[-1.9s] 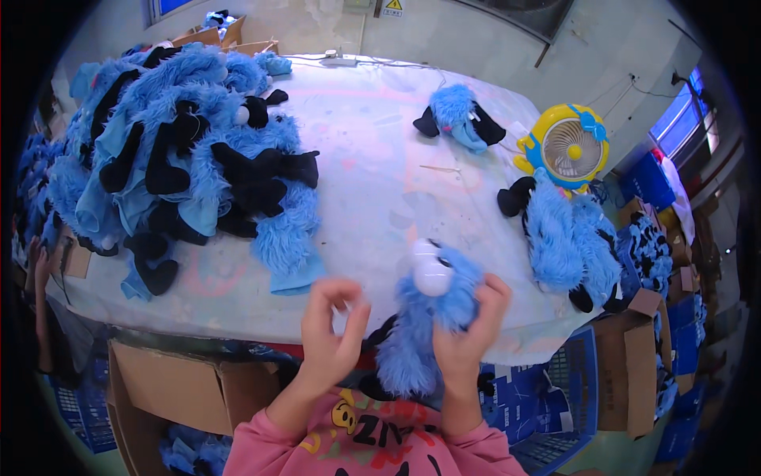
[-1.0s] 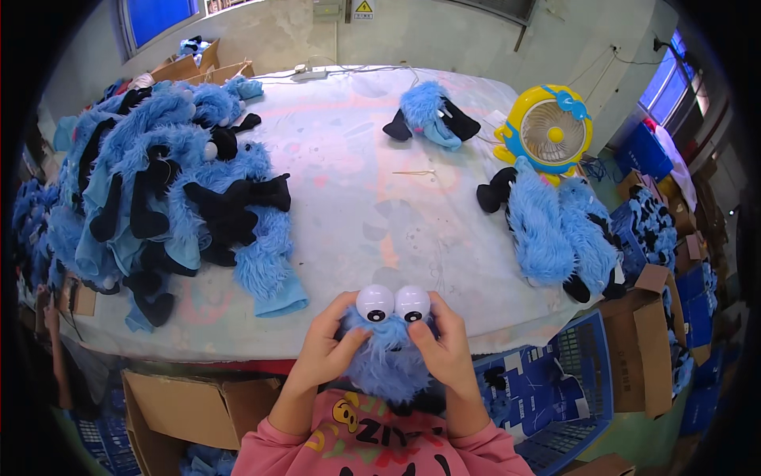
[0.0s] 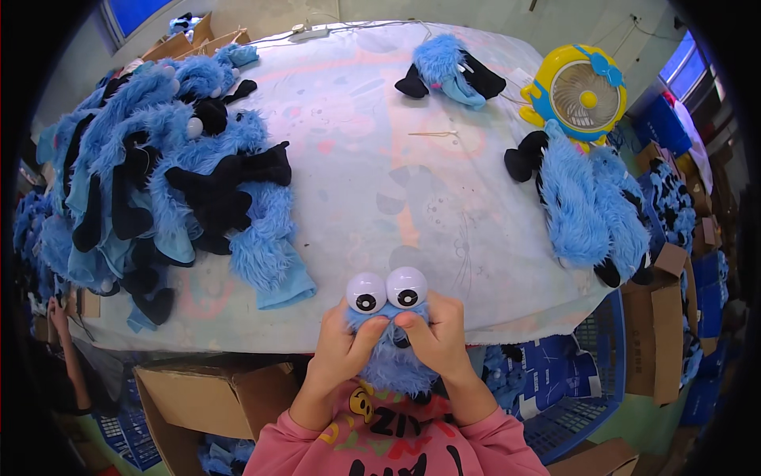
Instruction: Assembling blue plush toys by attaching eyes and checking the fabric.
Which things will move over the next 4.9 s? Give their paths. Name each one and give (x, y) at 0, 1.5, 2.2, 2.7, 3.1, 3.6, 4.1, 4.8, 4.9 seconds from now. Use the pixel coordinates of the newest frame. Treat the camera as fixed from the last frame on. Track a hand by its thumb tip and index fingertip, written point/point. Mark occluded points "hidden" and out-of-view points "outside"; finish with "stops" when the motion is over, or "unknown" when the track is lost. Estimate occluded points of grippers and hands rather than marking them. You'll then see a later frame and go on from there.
blue furry plush toy with black limbs: (390, 339) (407, 348) (406, 346) (389, 339) (395, 328) (397, 334) (388, 332) (383, 327) (386, 326)
left hand: (380, 317)/(381, 307) (384, 342)/(367, 338) (389, 341)/(392, 333) (374, 315)/(331, 299) (371, 310)/(351, 293) (413, 341)/(397, 294) (367, 320)/(368, 330) (374, 330)/(383, 330) (375, 328)/(383, 329)
right hand: (389, 318)/(402, 310) (411, 341)/(405, 313) (408, 330)/(407, 310) (392, 323)/(402, 284) (398, 305)/(418, 268) (415, 309)/(408, 276) (394, 317)/(425, 270) (387, 321)/(403, 323) (390, 318)/(405, 320)

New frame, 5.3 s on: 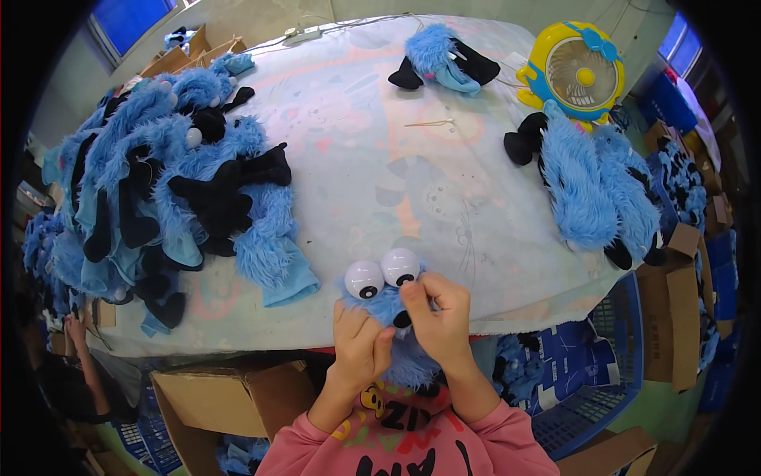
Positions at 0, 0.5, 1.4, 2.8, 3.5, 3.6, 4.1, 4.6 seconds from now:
blue furry plush toy with black limbs: (390, 315) (382, 318) (290, 289) (403, 263) (392, 260) (400, 257) stops
left hand: (385, 322)/(393, 317) (348, 301)/(362, 289) (202, 278)/(202, 255) (367, 330)/(372, 317) (347, 301)/(344, 281) (359, 309)/(359, 285) (383, 330)/(386, 320) (373, 362)/(382, 356)
right hand: (394, 305)/(413, 306) (397, 313)/(399, 294) (431, 347)/(425, 309) (429, 251)/(421, 237) (406, 349)/(447, 269) (394, 369)/(405, 296) (407, 347)/(405, 299) (419, 317)/(422, 292)

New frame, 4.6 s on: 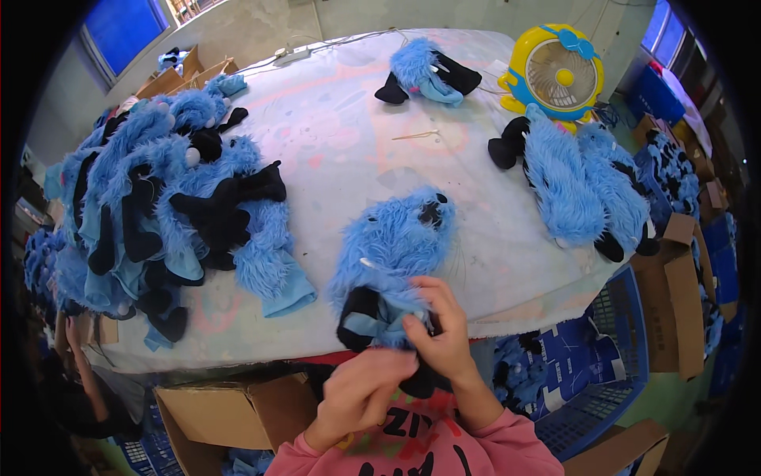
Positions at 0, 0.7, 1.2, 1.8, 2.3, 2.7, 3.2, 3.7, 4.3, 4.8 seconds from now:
blue furry plush toy with black limbs: (390, 264) (412, 260) (405, 268) (400, 280) (401, 275) (394, 273) (387, 268) stops
left hand: (366, 363)/(374, 356) (363, 327)/(361, 315) (317, 297)/(313, 290) (305, 300)/(304, 294) (406, 367)/(413, 362) (395, 350)/(394, 330) (389, 323)/(383, 315) (353, 317)/(351, 311) (382, 352)/(383, 345) (376, 354)/(375, 352)
right hand: (410, 320)/(412, 295) (420, 302)/(421, 283) (423, 318)/(417, 295) (430, 322)/(420, 303) (420, 290)/(425, 279) (413, 291)/(417, 281) (405, 308)/(407, 292) (401, 316)/(398, 307) (394, 307)/(401, 291) (389, 313)/(394, 291)

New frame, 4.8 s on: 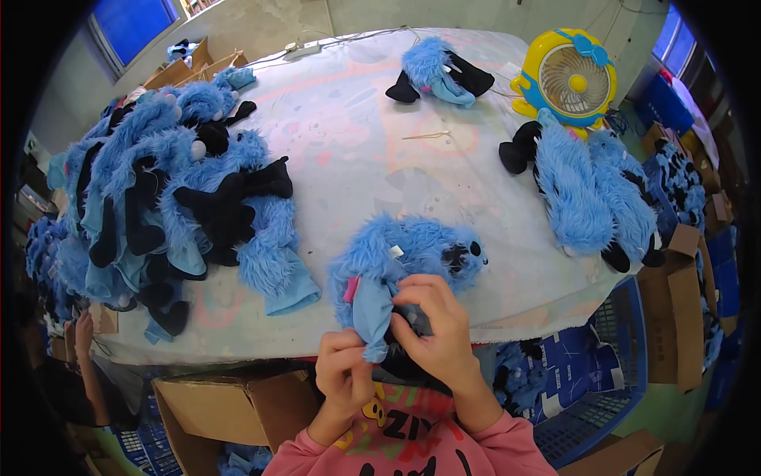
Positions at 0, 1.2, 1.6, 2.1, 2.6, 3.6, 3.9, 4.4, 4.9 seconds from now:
blue furry plush toy with black limbs: (396, 269) (386, 274) (384, 282) (288, 251) (138, 134) hidden hidden hidden hidden
blue furry plush toy with black limbs: hidden hidden hidden hidden hidden (497, 400) (497, 400) (494, 399) (510, 392)
left hand: (382, 356)/(381, 354) (299, 324)/(296, 303) (266, 305)/(263, 277) (233, 265)/(218, 231) (108, 181)/(102, 166) (553, 290)/(566, 277) (561, 299)/(568, 287) (553, 302)/(564, 291) (557, 299)/(569, 286)
right hand: (396, 315)/(403, 294) (392, 331)/(398, 310) (393, 346)/(381, 331) (455, 336)/(448, 328) (505, 337)/(498, 333) (471, 388)/(467, 388) (470, 385)/(468, 385) (465, 392)/(465, 396) (500, 395)/(496, 398)

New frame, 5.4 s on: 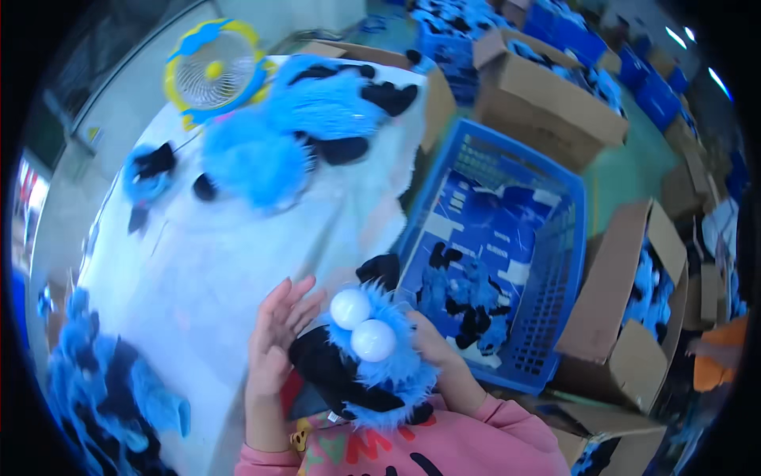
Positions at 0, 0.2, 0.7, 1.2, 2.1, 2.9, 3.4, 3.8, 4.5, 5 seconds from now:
blue furry plush toy with black limbs: (375, 357) (279, 417) (189, 428) (202, 403) (198, 403) (205, 400) (209, 396) (198, 402) stops
left hand: (297, 344)/(298, 290) (260, 412)/(242, 361) (194, 411)/(167, 393) (203, 388)/(188, 374) (215, 406)/(197, 397) (224, 393)/(203, 392) (212, 384)/(203, 379) (200, 392)/(210, 393) (210, 383)/(212, 382) (205, 382)/(211, 386)
right hand: (387, 328)/(377, 324) (312, 370)/(305, 366) (196, 385)/(175, 345) (197, 372)/(199, 358) (224, 389)/(199, 377) (219, 387)/(207, 353) (203, 358)/(209, 326) (197, 375)/(189, 333) (209, 380)/(210, 372) (216, 373)/(217, 372)

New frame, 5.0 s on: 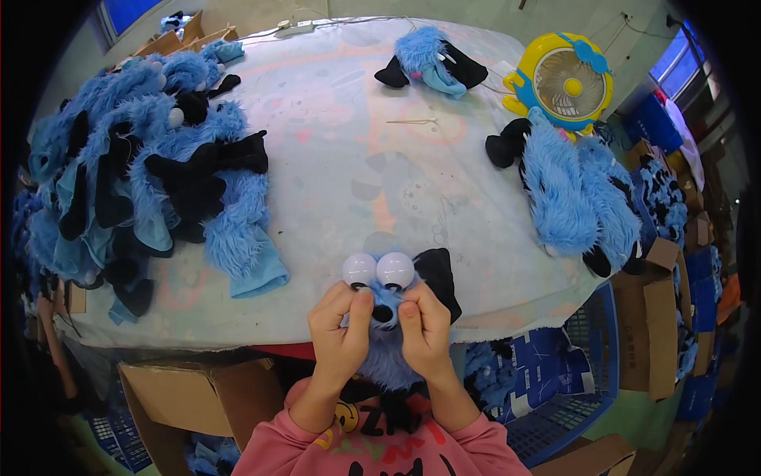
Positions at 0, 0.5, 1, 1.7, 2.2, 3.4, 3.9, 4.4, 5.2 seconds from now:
blue furry plush toy with black limbs: (385, 331) (383, 329) (291, 313) (382, 295) (429, 290) (436, 273) (397, 282) (411, 275) (410, 271)
left hand: (371, 303)/(372, 311) (349, 294)/(357, 305) (170, 277)/(196, 255) (336, 261)/(364, 259) (337, 327)/(349, 319) (374, 358)/(380, 335) (368, 342)/(366, 316) (360, 348)/(371, 327) (348, 347)/(353, 311)
right hand: (394, 308)/(396, 308) (405, 315)/(408, 289) (430, 343)/(425, 316) (405, 310)/(419, 264) (445, 298)/(446, 258) (453, 256)/(448, 230) (395, 289)/(403, 257) (403, 291)/(412, 260) (433, 270)/(438, 240)

